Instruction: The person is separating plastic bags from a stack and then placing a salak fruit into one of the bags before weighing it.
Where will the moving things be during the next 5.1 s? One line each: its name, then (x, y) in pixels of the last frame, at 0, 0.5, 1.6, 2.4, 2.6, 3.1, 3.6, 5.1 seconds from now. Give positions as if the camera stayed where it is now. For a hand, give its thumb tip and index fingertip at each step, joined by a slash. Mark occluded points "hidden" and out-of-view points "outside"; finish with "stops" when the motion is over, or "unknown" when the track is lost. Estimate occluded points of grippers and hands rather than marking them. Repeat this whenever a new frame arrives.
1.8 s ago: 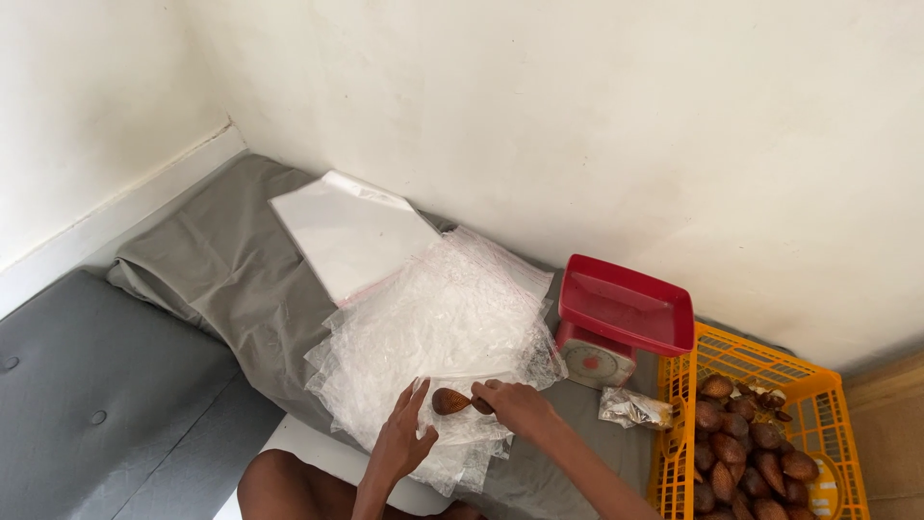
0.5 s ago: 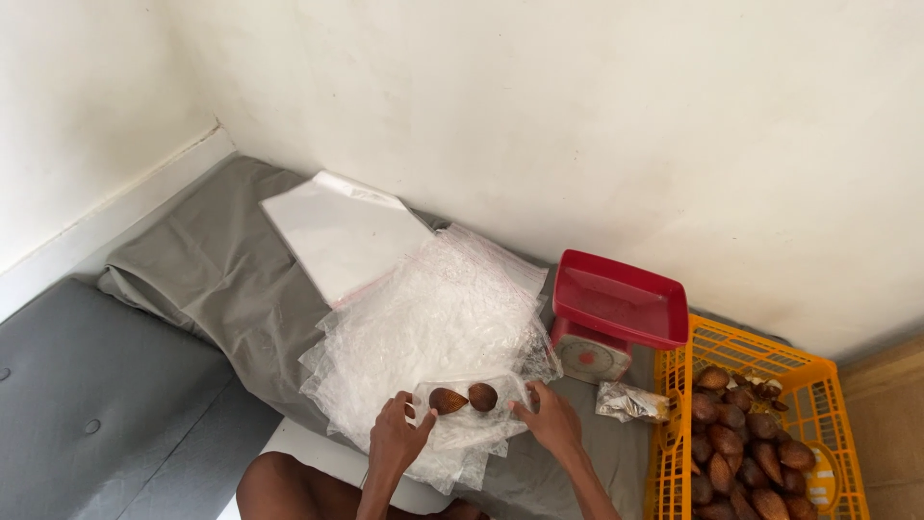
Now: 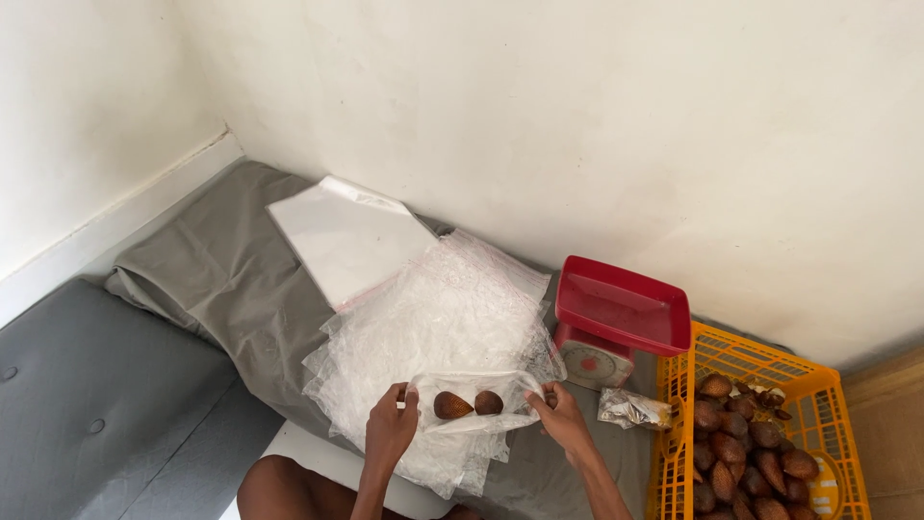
clear plastic bag: (474, 407) (479, 406) (478, 406) (490, 415) (494, 407) (494, 419) stops
round brown salak fruit: (488, 403) (497, 410) (494, 420) (499, 437) (501, 442) (505, 454) hidden (499, 420)
pointed brown salak fruit: (450, 406) (458, 418) (451, 419) (461, 434) (460, 433) (467, 450) hidden (467, 416)
left hand: (414, 394)/(414, 392) (413, 395)/(421, 394) (389, 396)/(390, 383) (423, 389)/(426, 391) (420, 399)/(426, 384) (445, 417)/(423, 412) (415, 403)/(410, 401) (420, 385)/(430, 387)
right hand: (529, 394)/(534, 395) (550, 389)/(536, 391) (568, 414)/(571, 400) (552, 403)/(548, 411) (566, 412)/(551, 397) (553, 427)/(568, 425) (595, 416)/(607, 419) (594, 419)/(573, 405)

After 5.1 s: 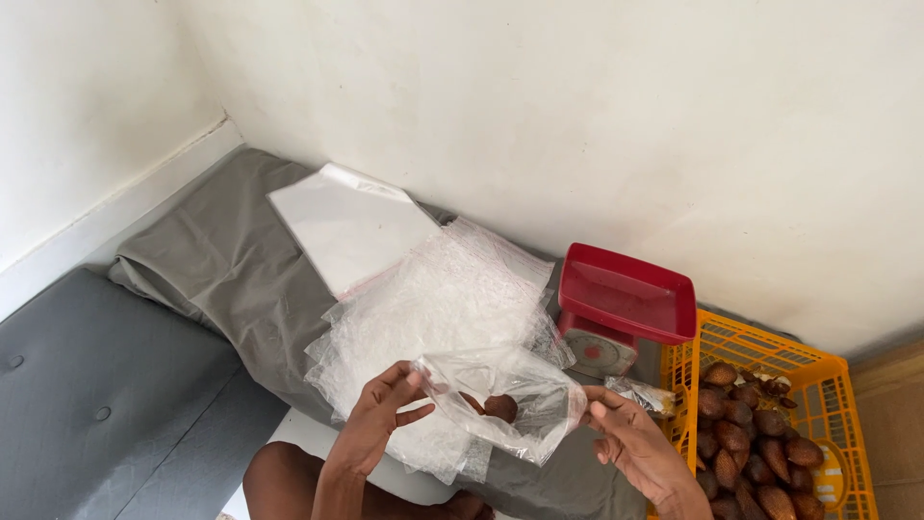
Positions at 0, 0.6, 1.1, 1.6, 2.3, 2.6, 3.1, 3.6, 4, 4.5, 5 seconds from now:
clear plastic bag: (500, 403) (503, 422) (495, 384) (478, 324) (456, 318) (461, 329) (463, 337) (459, 335) (462, 337) (462, 336) (465, 345)
round brown salak fruit: (500, 409) (502, 455) (499, 396) (486, 357) (470, 312) stops
pointed brown salak fruit: (468, 406) (460, 448) (457, 392) (445, 354) (440, 309) (442, 314) stops
left hand: (419, 376)/(429, 377) (433, 396)/(421, 392) (393, 352)/(388, 344) (391, 282)/(391, 282) (401, 295)/(393, 301) (423, 324)/(413, 327) (436, 354)/(425, 348) (386, 333)/(382, 329) (388, 327)/(386, 323) (385, 337)/(381, 325) (425, 355)/(416, 346)
right hand: (595, 407)/(574, 393) (578, 416)/(600, 425) (597, 398)/(602, 373) (567, 321)/(571, 320) (516, 329)/(519, 335) (509, 341)/(506, 334) (492, 344)/(510, 349) (534, 354)/(539, 349) (541, 355)/(536, 340) (538, 351)/(542, 346) (525, 351)/(522, 345)

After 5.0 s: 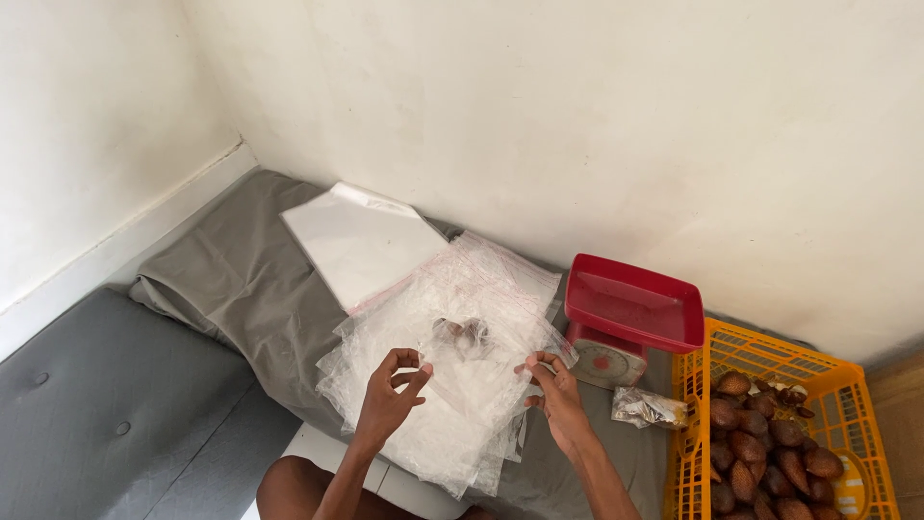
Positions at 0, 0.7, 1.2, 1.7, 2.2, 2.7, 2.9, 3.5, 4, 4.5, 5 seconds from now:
clear plastic bag: (471, 358) (469, 365) (467, 368) (468, 372) (471, 379) (469, 382) (471, 384) (470, 389) (470, 384) (487, 349) (489, 328)
round brown salak fruit: (475, 331) (474, 328) (474, 328) (474, 329) (472, 330) (473, 331) (475, 334) (476, 335) (474, 333) (478, 333) (499, 409)
pointed brown salak fruit: (448, 331) (444, 329) (444, 328) (445, 329) (444, 331) (445, 332) (445, 334) (446, 337) (445, 335) (448, 330) (454, 403)
left hand: (431, 369)/(422, 360) (414, 378)/(396, 381) (384, 381)/(380, 383) (394, 387)/(390, 373) (412, 403)/(397, 409) (410, 421)/(396, 419) (402, 417)/(398, 413) (393, 425)/(385, 425) (386, 420)/(393, 395) (400, 344)/(403, 329) (389, 251)/(403, 244)
right hand: (531, 364)/(527, 358) (527, 382)/(540, 386) (549, 388)/(555, 378) (546, 391)/(540, 380) (540, 392)/(537, 393) (544, 403)/(539, 389) (575, 388)/(553, 377) (555, 407)/(567, 410) (541, 417)/(556, 416) (578, 362)/(579, 334) (625, 289)/(600, 261)

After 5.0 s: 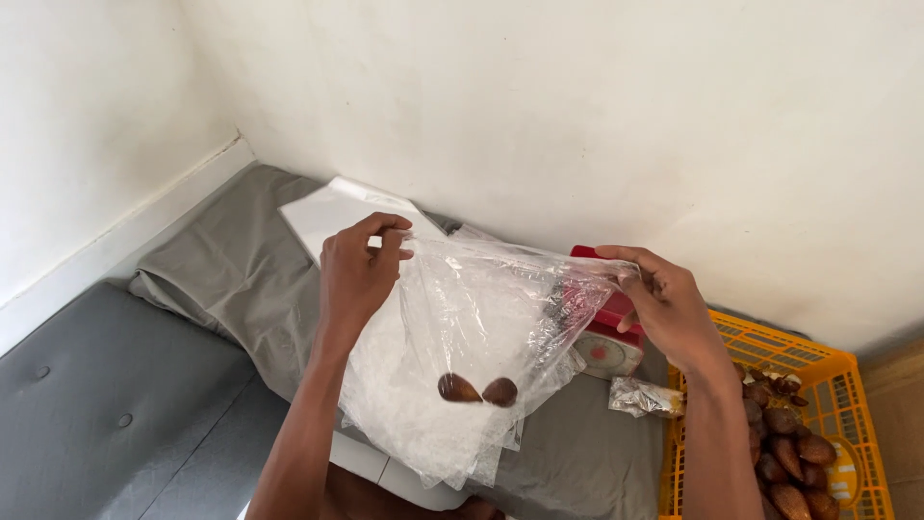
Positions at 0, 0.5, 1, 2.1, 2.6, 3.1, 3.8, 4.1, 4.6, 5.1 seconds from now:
clear plastic bag: (491, 315) (478, 299) (467, 370) (470, 370) (469, 368) (468, 371) (471, 374) stops
round brown salak fruit: (501, 391) (488, 297) (481, 314) (481, 314) (481, 314) (481, 314) (488, 337) (485, 336) (485, 342) (485, 344)
pointed brown salak fruit: (458, 387) (455, 296) (453, 314) (453, 314) (453, 314) (453, 314) (458, 336) (455, 335) (457, 341) (456, 343)
left hand: (395, 240)/(408, 234) (400, 257)/(404, 248) (426, 431)/(407, 425) (453, 364)/(442, 340) (434, 350)/(438, 309) (434, 355)/(437, 327) (415, 351)/(434, 331) (416, 349)/(429, 336) (434, 353)/(430, 334) (433, 349)/(433, 338)
right hand: (622, 278)/(598, 251) (574, 297)/(565, 269) (567, 403)/(556, 381) (493, 349)/(502, 350) (494, 354)/(502, 335) (493, 357)/(502, 337) (520, 354)/(512, 349) (507, 355)/(510, 350) (512, 365)/(505, 330) (519, 364)/(506, 349)

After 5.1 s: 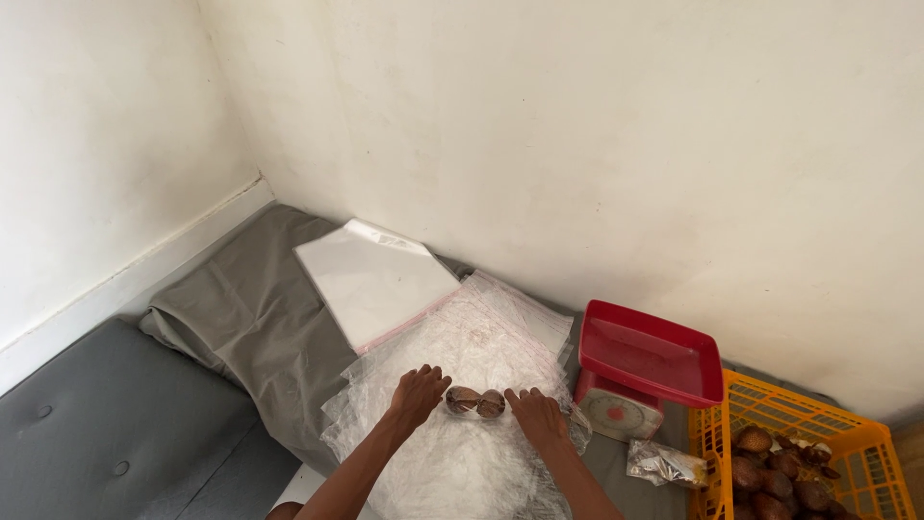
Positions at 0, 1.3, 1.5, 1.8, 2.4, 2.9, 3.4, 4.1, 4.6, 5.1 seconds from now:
round brown salak fruit: (491, 403) (489, 423) (489, 424) (486, 424) (489, 431) (490, 431) (491, 425) (489, 425) hidden hidden
pointed brown salak fruit: (461, 399) (457, 419) (458, 420) (454, 421) (457, 429) (458, 429) (459, 420) stops
left hand: (437, 395)/(437, 383) (423, 408)/(431, 401) (423, 410)/(435, 403) (421, 413)/(434, 404) (424, 435)/(427, 418) (428, 440)/(431, 408) (414, 411)/(425, 410) (400, 406)/(431, 401) (406, 413)/(435, 396) (429, 474)/(486, 443)
right hand: (526, 414)/(512, 398) (521, 423)/(513, 412) (525, 428)/(514, 418) (510, 443)/(521, 431) (517, 440)/(522, 435) (522, 441)/(515, 412) (527, 436)/(531, 429) (519, 448)/(524, 430) (476, 435)/(467, 402) (481, 439)/(468, 405)

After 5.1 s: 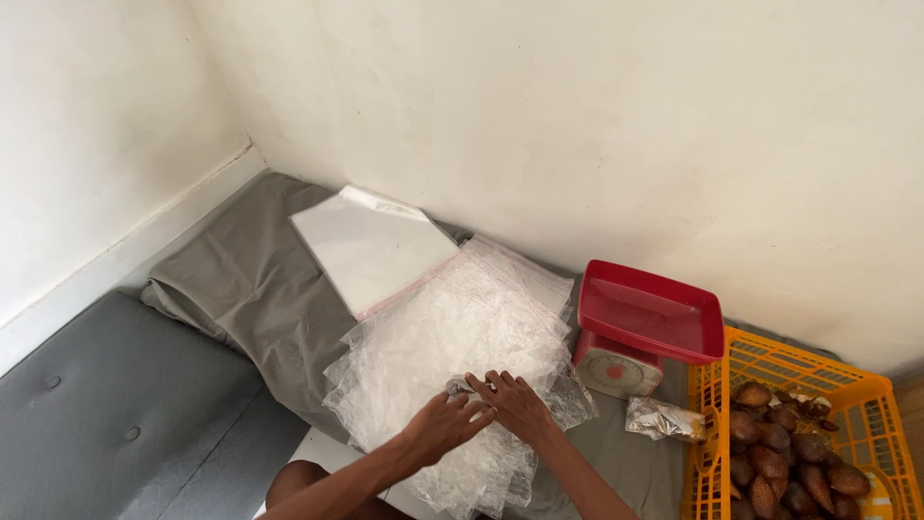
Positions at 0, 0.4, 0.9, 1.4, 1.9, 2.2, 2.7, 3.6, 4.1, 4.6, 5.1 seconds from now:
clear plastic bag: (462, 396) (463, 408) (465, 412) (470, 409) (484, 410) (482, 410) (478, 409) (478, 411) (478, 415) (476, 427) (478, 428)
round brown salak fruit: hidden hidden hidden hidden (496, 404) (493, 404) (494, 402) (494, 408) (497, 411) (492, 426) (495, 427)
pointed brown salak fruit: (458, 386) (457, 390) (459, 392) (459, 396) (467, 402) (465, 401) (463, 400) (463, 404) (464, 408) (460, 423) (463, 425)
left hand: (434, 441)/(490, 409) (457, 458)/(470, 448) (469, 487)/(484, 466) (460, 407)/(465, 388) (457, 421)/(457, 397) (453, 423)/(460, 390) (438, 416)/(446, 386) (428, 415)/(438, 387) (424, 414)/(430, 403) (418, 414)/(431, 410) (443, 430)/(432, 422)
right hand: (486, 405)/(471, 373) (483, 407)/(468, 375) (484, 405)/(468, 377) (504, 421)/(471, 391) (518, 418)/(509, 383) (525, 420)/(520, 394) (533, 408)/(513, 399) (525, 420)/(529, 406) (532, 415)/(523, 404) (526, 442)/(525, 431) (520, 435)/(514, 409)

